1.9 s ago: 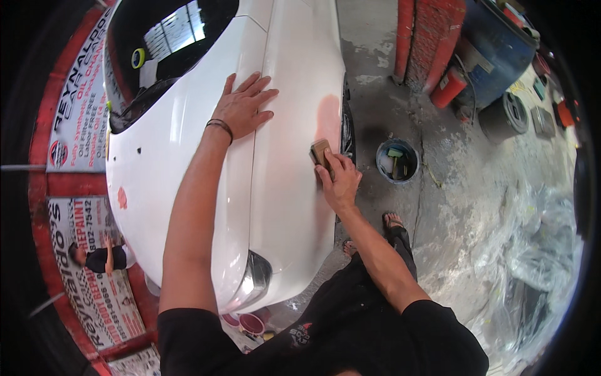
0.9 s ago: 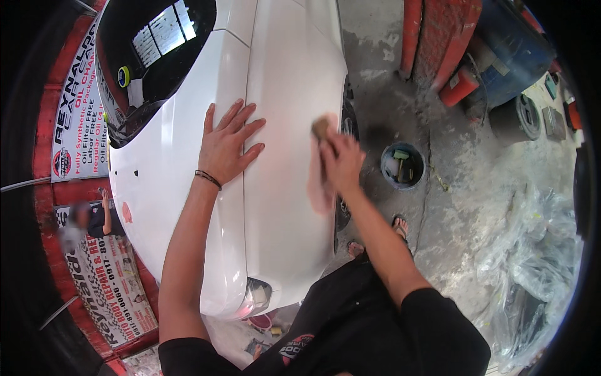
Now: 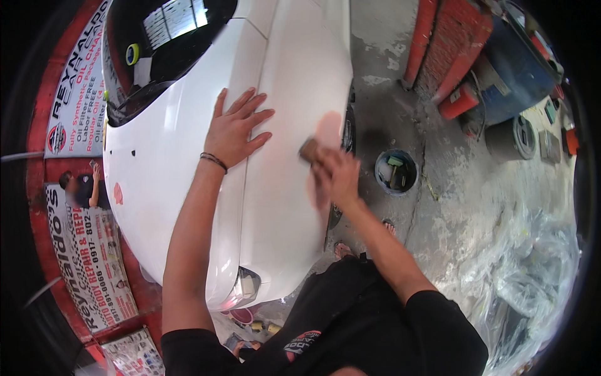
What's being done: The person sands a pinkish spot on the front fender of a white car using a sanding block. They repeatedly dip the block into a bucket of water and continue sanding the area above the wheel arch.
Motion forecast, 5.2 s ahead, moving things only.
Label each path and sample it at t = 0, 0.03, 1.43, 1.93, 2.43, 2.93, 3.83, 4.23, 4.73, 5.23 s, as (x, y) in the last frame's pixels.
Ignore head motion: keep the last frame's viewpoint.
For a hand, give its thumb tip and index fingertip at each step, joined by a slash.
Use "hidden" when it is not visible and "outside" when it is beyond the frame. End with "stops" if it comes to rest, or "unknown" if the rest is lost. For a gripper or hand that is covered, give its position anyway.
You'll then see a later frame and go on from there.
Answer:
wooden sanding block with sandpaper: (313, 153) (318, 133) (322, 150) (322, 164) (309, 172) (312, 155) (325, 166) (328, 114) (346, 96) (349, 98)
left hand: (266, 133)/(270, 113) (268, 131)/(273, 111) (281, 127)/(284, 109) (281, 127)/(285, 108) (270, 130)/(272, 111) (268, 129)/(272, 111) (268, 130)/(272, 112) (274, 127)/(279, 108) (281, 109)/(291, 98) (277, 111)/(290, 105)
right hand: (318, 168)/(319, 152) (323, 149)/(325, 133) (321, 156)/(330, 140) (322, 170)/(331, 153) (313, 178)/(318, 160) (317, 167)/(320, 149) (327, 173)/(332, 156) (334, 128)/(336, 110) (344, 108)/(348, 94) (345, 113)/(353, 102)

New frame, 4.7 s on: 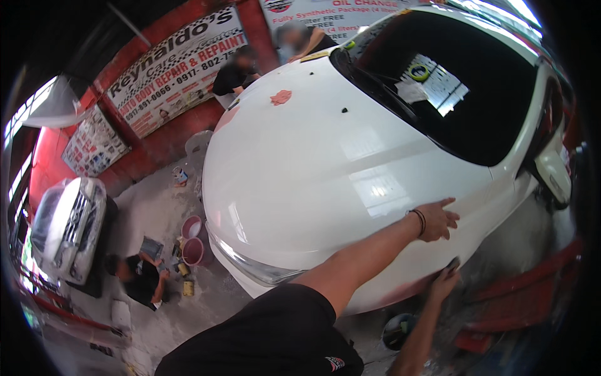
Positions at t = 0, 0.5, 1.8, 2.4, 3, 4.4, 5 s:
wooden sanding block with sandpaper: (452, 267) (451, 270) (447, 271) (466, 265) (456, 273) (456, 279) (459, 271)
right hand: (444, 272)/(453, 267) (441, 274)/(448, 273) (442, 277)/(450, 275) (456, 268)/(463, 262) (449, 277)/(459, 270) stops

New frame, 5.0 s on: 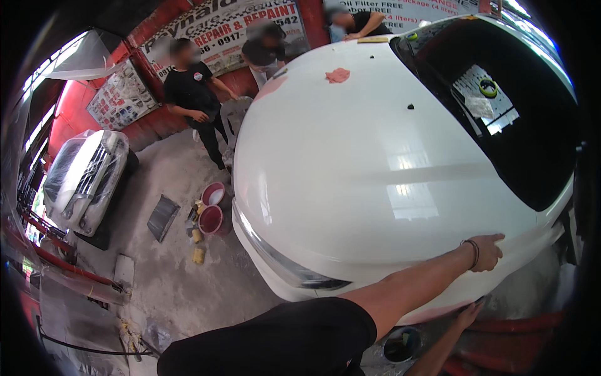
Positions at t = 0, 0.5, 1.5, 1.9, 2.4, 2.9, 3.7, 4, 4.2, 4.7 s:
wooden sanding block with sandpaper: (479, 302) (486, 304) (483, 303) (461, 300) (458, 302) (455, 306) outside outside outside outside
left hand: (474, 265)/(477, 265) (478, 271)/(483, 271) (478, 268)/(482, 268) (475, 266)/(481, 266) (471, 264)/(477, 264) (475, 264)/(484, 266) (402, 321)/(427, 310) (449, 313)/(467, 300) (455, 312)/(472, 298) (397, 326)/(422, 316)
right hand: (470, 302)/(476, 300) (478, 305)/(487, 302) (477, 305)/(483, 302) (459, 308)/(466, 303) (456, 305)/(467, 301) (448, 310)/(459, 308) outside outside outside outside

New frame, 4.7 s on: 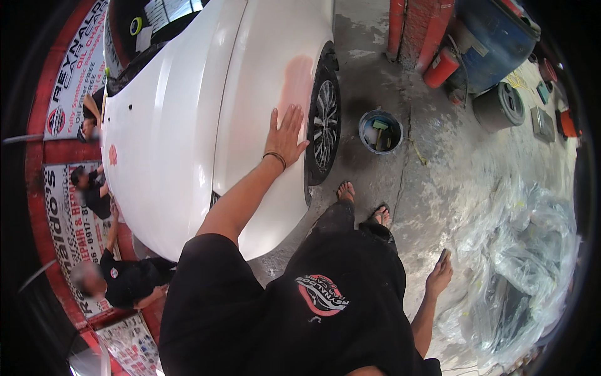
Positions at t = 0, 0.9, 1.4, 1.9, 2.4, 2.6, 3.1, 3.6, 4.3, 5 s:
wooden sanding block with sandpaper: (442, 258) (445, 101) (350, 36) (329, 56) (375, 88) (388, 129) (403, 146) (399, 148) (401, 146) (400, 136)
left hand: (306, 141)/(300, 113) (317, 74)/(308, 55) (306, 151)/(283, 133) (330, 91)/(316, 100) (374, 104)/(349, 100) (386, 146)/(379, 142) (402, 159)/(397, 152) (397, 157)/(393, 153) (398, 156)/(395, 152) (394, 145)/(394, 143)
right hand: (438, 265)/(448, 256) (444, 100)/(446, 82) (359, 43)/(348, 31) (326, 50)/(316, 58) (359, 86)/(370, 104) (382, 109)/(384, 114) (381, 128)/(381, 128) (383, 131)/(378, 129) (378, 129)/(379, 130) (381, 119)/(381, 119)

